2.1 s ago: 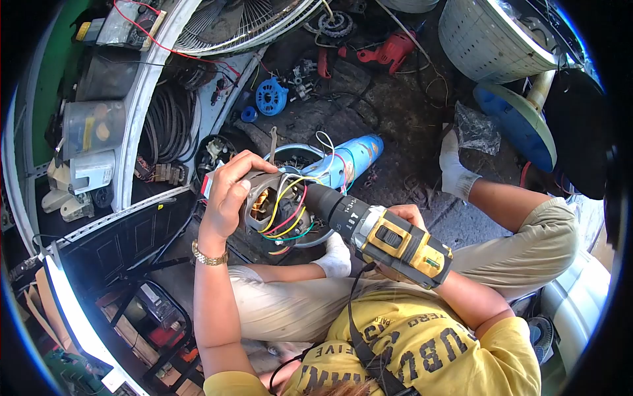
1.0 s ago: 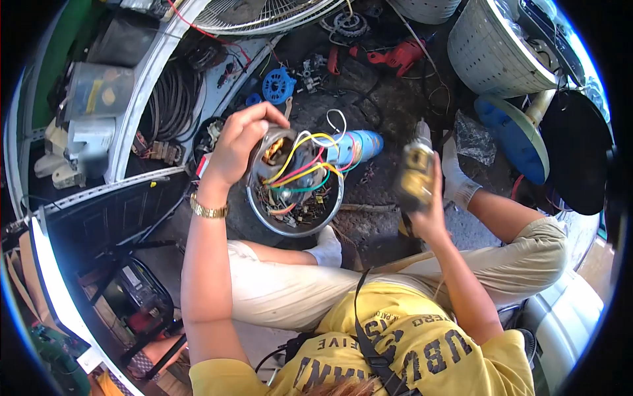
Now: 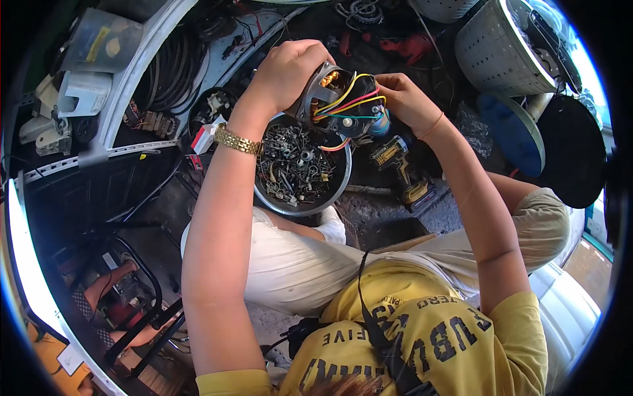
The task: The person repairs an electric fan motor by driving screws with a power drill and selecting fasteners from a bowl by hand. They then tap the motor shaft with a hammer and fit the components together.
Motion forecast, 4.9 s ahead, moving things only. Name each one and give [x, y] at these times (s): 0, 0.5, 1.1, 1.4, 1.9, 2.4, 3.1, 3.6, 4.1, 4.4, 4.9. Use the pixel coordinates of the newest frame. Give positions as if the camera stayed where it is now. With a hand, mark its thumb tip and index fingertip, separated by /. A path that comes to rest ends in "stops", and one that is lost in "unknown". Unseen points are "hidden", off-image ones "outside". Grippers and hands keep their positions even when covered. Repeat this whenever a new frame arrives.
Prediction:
fan motor with coloured wires on blue stand: [334, 101] [326, 79] [337, 69] [336, 70] [335, 71] [336, 68] [338, 68] [341, 68] [333, 71] [329, 105] [356, 153]
left hand: [321, 50]/[326, 69] [302, 35]/[304, 50] [304, 25]/[311, 40] [314, 39]/[302, 38] [306, 35]/[301, 42] [308, 27]/[301, 40] [304, 26]/[305, 37] [304, 28]/[308, 33] [303, 30]/[309, 47] [310, 56]/[318, 73] [334, 123]/[335, 114]
right hand: [360, 82]/[350, 90] [404, 154]/[406, 163] [347, 152]/[349, 150] [336, 145]/[334, 145] [307, 152]/[303, 154] [317, 162]/[308, 165] [313, 171]/[312, 168] [309, 166]/[308, 164] [321, 174]/[320, 166] [409, 141]/[410, 141] [365, 112]/[368, 109]

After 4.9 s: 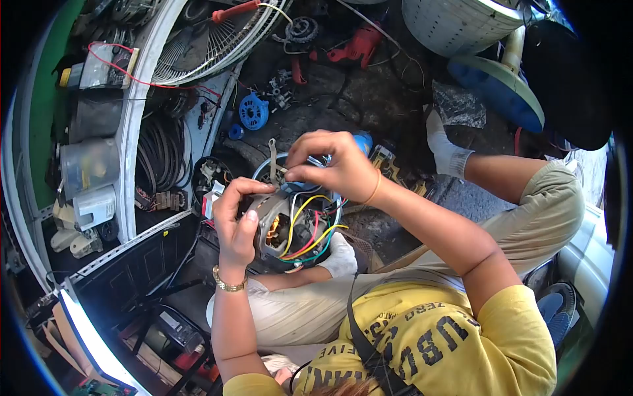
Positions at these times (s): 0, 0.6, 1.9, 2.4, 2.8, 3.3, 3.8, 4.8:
fan motor with coloured wires on blue stand: [290, 224] [296, 220] [304, 220] [302, 219] [298, 209] [283, 204] [284, 208] [287, 211]
yellow and black cordless drill: [392, 168] [392, 168] [392, 168] [392, 168] [387, 169] [432, 193] [406, 235] [395, 246]
small metal screw: [283, 173] [295, 189] [306, 193] hidden hidden hidden hidden hidden
left hand: [255, 212]/[264, 192] [261, 205]/[269, 186] [271, 203]/[283, 192] [274, 203]/[283, 191] [264, 188]/[277, 179] [247, 184]/[264, 176] [253, 189]/[267, 179] [259, 195]/[272, 184]
right hand: [292, 177]/[294, 172] [303, 194]/[306, 191] [311, 197]/[314, 196] [375, 168]/[381, 147] [390, 183]/[398, 154] [411, 209]/[436, 191] [391, 240]/[410, 224] [398, 226]/[383, 228]

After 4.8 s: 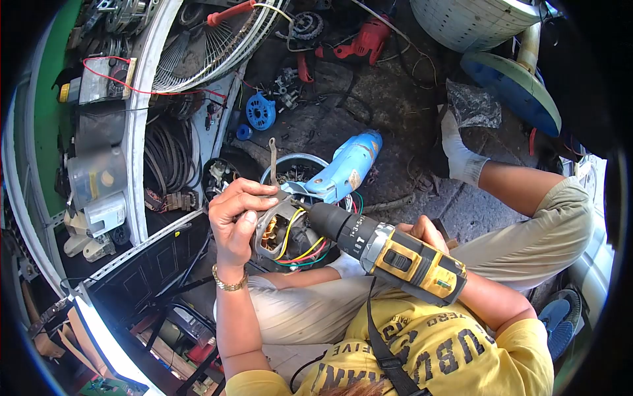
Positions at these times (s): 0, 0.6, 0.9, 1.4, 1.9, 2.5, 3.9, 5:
fan motor with coloured wires on blue stand: [287, 231] [286, 226] [287, 225] [289, 228] [290, 227] [286, 201] [299, 166] [267, 163]
yellow and black cordless drill: [401, 259] [404, 248] [405, 247] [405, 247] [420, 243] [395, 169] [398, 176] [398, 176]
left hand: [257, 217]/[273, 202] [258, 213]/[274, 198] [257, 211]/[273, 197] [258, 211]/[274, 197] [258, 203]/[275, 192] [249, 167]/[271, 165] [246, 136]/[272, 138] [212, 129]/[231, 147]
right hand: [404, 242]/[389, 241] [382, 263]/[401, 235] [387, 258]/[397, 233] [383, 271]/[405, 221] [405, 266]/[426, 204] [398, 182]/[397, 146] [320, 138]/[315, 126] [305, 214]/[305, 200]

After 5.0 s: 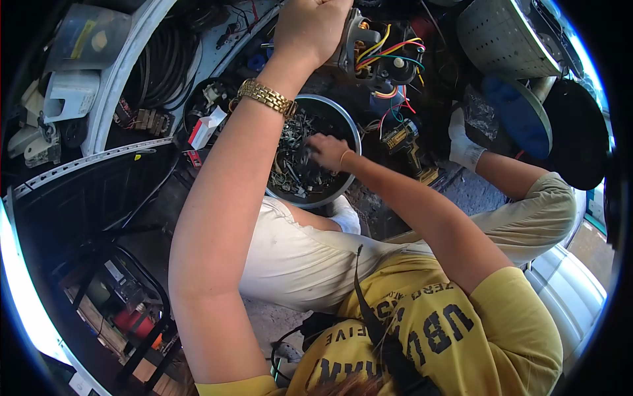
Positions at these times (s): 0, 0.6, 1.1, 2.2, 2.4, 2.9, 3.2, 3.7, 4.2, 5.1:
fan motor with coloured wires on blue stand: [374, 51] [373, 49] [368, 48] [370, 47] [371, 45] [365, 49] [376, 55] [382, 54] [373, 48] [359, 43]
small metal screw: hidden hidden hidden hidden [323, 137] [339, 150] [351, 160] [361, 170] hidden hidden
left hand: outside/[337, 22] outside/[341, 23] outside/[345, 23] outside/[351, 20] outside/[351, 20] outside/[348, 19] [352, 1]/[363, 22] outside/[365, 19] outside/[358, 12] outside/[347, 14]
right hand: [308, 158]/[309, 146] [309, 163]/[298, 158] [321, 151]/[308, 146] [306, 133]/[306, 129] [329, 131]/[332, 131] [348, 153]/[337, 139] [362, 166]/[356, 154] [367, 180]/[362, 169] [351, 173]/[343, 172] [297, 135]/[281, 117]

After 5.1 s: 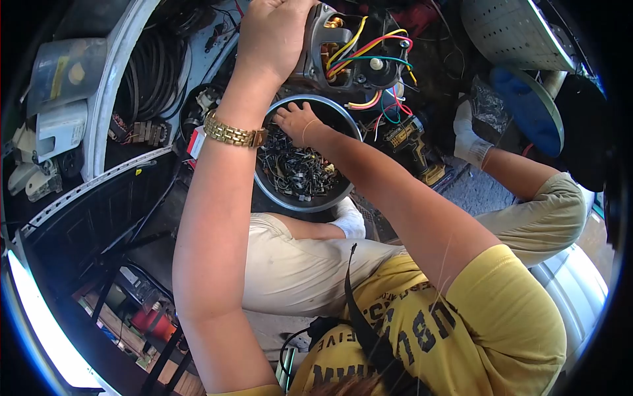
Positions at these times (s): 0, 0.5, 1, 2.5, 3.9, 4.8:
fan motor with coloured wires on blue stand: [347, 49] [345, 51] [342, 52] [346, 57] [400, 196] [413, 197]
left hand: outside/[330, 16] outside/[332, 18] outside/[325, 12] outside/[335, 16] [378, 160]/[372, 151] [390, 173]/[365, 96]
right hand: [295, 138]/[278, 120] [345, 156]/[334, 149] [268, 136]/[264, 133] [265, 140]/[265, 135] [415, 154]/[415, 128] [416, 158]/[431, 106]

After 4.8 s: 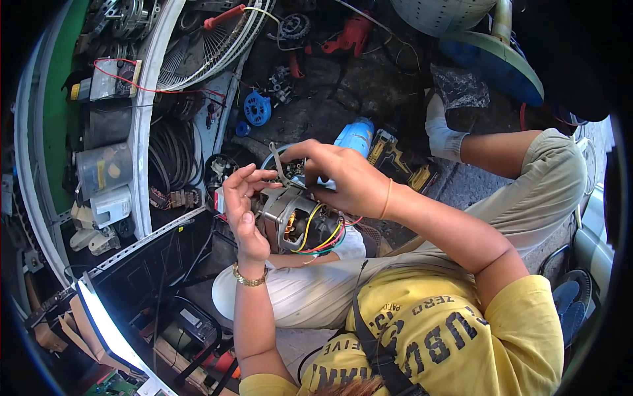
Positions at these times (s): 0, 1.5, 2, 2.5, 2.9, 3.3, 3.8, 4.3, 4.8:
fan motor with coloured wires on blue stand: [299, 220] [298, 214] [287, 205] [281, 189] [277, 190] [278, 194] [277, 193] [278, 191] [283, 193]
yellow and black cordless drill: [395, 157] [395, 157] [395, 157] [398, 142] [418, 163] [393, 194] [390, 196] [390, 196] [391, 201]
left hand: [251, 213]/[250, 165] [247, 209]/[261, 168] [238, 194]/[258, 171] [231, 169]/[252, 152] [230, 172]/[250, 156] [232, 177]/[252, 160] [232, 176]/[250, 161] [236, 176]/[254, 165] [243, 179]/[257, 171]
right hand: [314, 187]/[288, 152] [321, 191]/[300, 151] [395, 162]/[400, 132] [406, 160]/[414, 125] [404, 197]/[401, 172] [389, 220]/[389, 187] [381, 224]/[393, 188] [383, 223]/[391, 191] [379, 236]/[386, 196]

